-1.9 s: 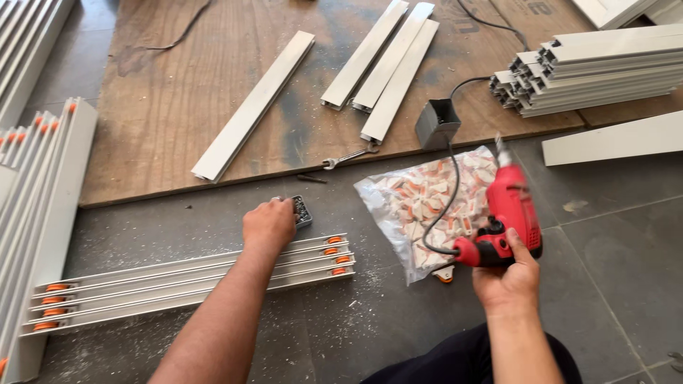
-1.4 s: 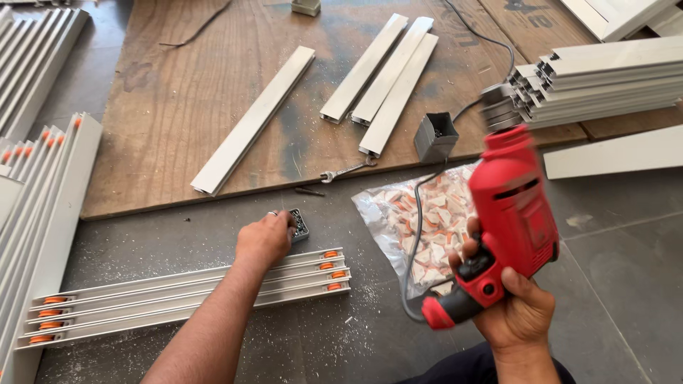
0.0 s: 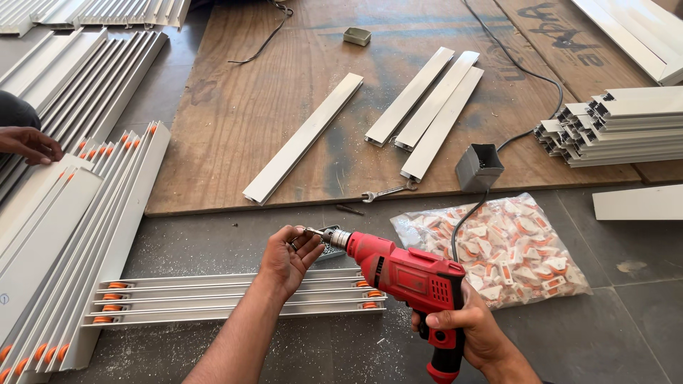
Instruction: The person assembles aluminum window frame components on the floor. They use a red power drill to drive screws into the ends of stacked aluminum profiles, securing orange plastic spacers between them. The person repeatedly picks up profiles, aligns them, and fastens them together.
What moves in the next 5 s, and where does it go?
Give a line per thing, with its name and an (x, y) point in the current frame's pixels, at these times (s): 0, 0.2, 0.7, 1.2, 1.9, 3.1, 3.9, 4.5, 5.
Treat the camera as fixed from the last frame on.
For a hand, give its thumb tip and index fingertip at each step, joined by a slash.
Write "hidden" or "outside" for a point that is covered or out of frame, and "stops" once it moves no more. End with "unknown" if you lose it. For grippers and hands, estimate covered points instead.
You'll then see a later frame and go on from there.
red power drill: (411, 277) (411, 281) (412, 297) (436, 274) (389, 275) (358, 284) (359, 285) (357, 286) (355, 294)
small metal screw: (311, 229) (309, 237) (309, 254) hidden hidden hidden hidden hidden hidden
left hand: (298, 229)/(301, 229) (298, 236)/(303, 236) (301, 253)/(308, 249) (351, 305)/(352, 282) (355, 316)/(361, 293) (351, 312)/(346, 255) (352, 312)/(347, 262) stops
right hand: (432, 320)/(419, 279) (431, 326)/(418, 278) (431, 343)/(425, 280) (437, 296)/(436, 243) (393, 300)/(386, 255) (377, 314)/(358, 266) (385, 312)/(358, 267) (385, 312)/(357, 270) (386, 307)/(348, 281)

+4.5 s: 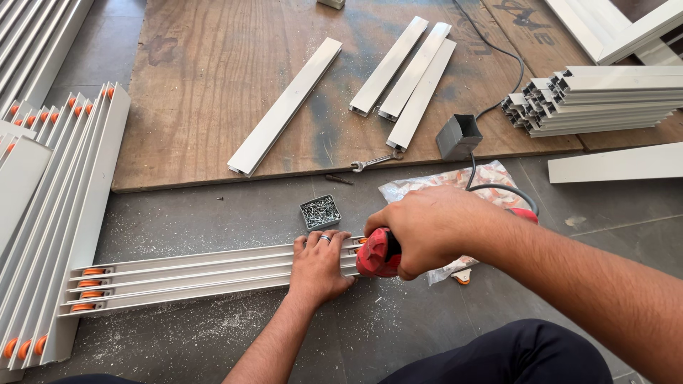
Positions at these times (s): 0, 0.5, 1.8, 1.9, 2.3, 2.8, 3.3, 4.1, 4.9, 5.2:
red power drill: (382, 254) (380, 262) (435, 237) (429, 241) (420, 247) (447, 236) (419, 226) (401, 229) (391, 230) (391, 234)
small metal screw: hidden hidden hidden (321, 204) (317, 204) (347, 237) hidden hidden hidden hidden
left hand: (351, 282)/(345, 234) (352, 281)/(346, 233) (321, 209)/(317, 207) (315, 203)/(316, 201) (310, 202)/(316, 203) (343, 248)/(345, 237) (357, 280)/(361, 251) (358, 281)/(360, 247) (357, 279)/(359, 246) (357, 279)/(356, 228)
right hand: (416, 277)/(377, 239) (416, 272)/(369, 250) (449, 246)/(439, 231) (444, 252)/(432, 235) (432, 259)/(419, 242) (460, 257)/(451, 216) (426, 250)/(409, 204) (415, 259)/(395, 212) stops

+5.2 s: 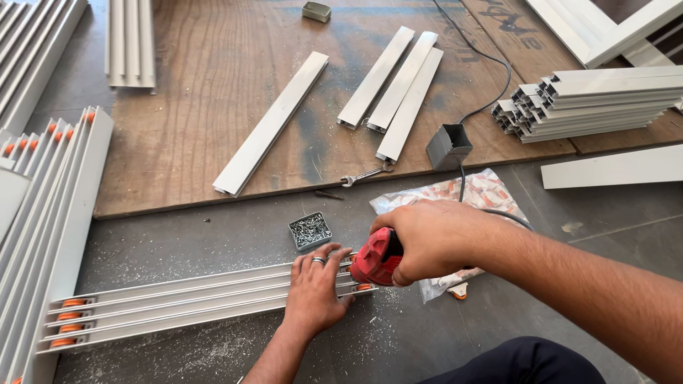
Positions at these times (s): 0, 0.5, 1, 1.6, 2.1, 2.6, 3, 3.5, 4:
red power drill: (379, 258) (375, 262) (372, 267) (444, 238) (426, 255) (417, 260) (416, 265) (461, 248) (403, 234)
small metal screw: hidden hidden hidden hidden hidden (314, 219) (310, 235) (342, 231) hidden
left hand: (350, 299)/(347, 247) (350, 298)/(344, 247) (349, 299)/(342, 247) (315, 248)/(310, 233) (309, 228)/(302, 224) (306, 220)/(308, 225) (306, 230)/(306, 234) (307, 243)/(300, 245) (303, 245)/(295, 246)
right hand: (407, 286)/(382, 237) (407, 287)/(374, 245) (408, 286)/(367, 252) (460, 249)/(445, 235) (441, 264)/(431, 256) (431, 268)/(419, 257) (432, 276)/(415, 259) (476, 258)/(461, 243) (409, 257)/(399, 216)

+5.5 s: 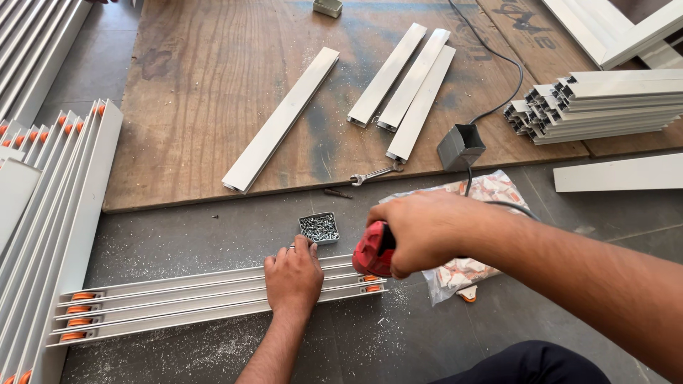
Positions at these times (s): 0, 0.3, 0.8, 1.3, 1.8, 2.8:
red power drill: (377, 250) (376, 252) (375, 250) (376, 250) (378, 250) (408, 249)
right hand: (408, 274)/(378, 232) (410, 275)/(377, 234) (410, 273)/(374, 234) (414, 275)/(376, 233) (413, 274)/(375, 232) (431, 288)/(399, 224)

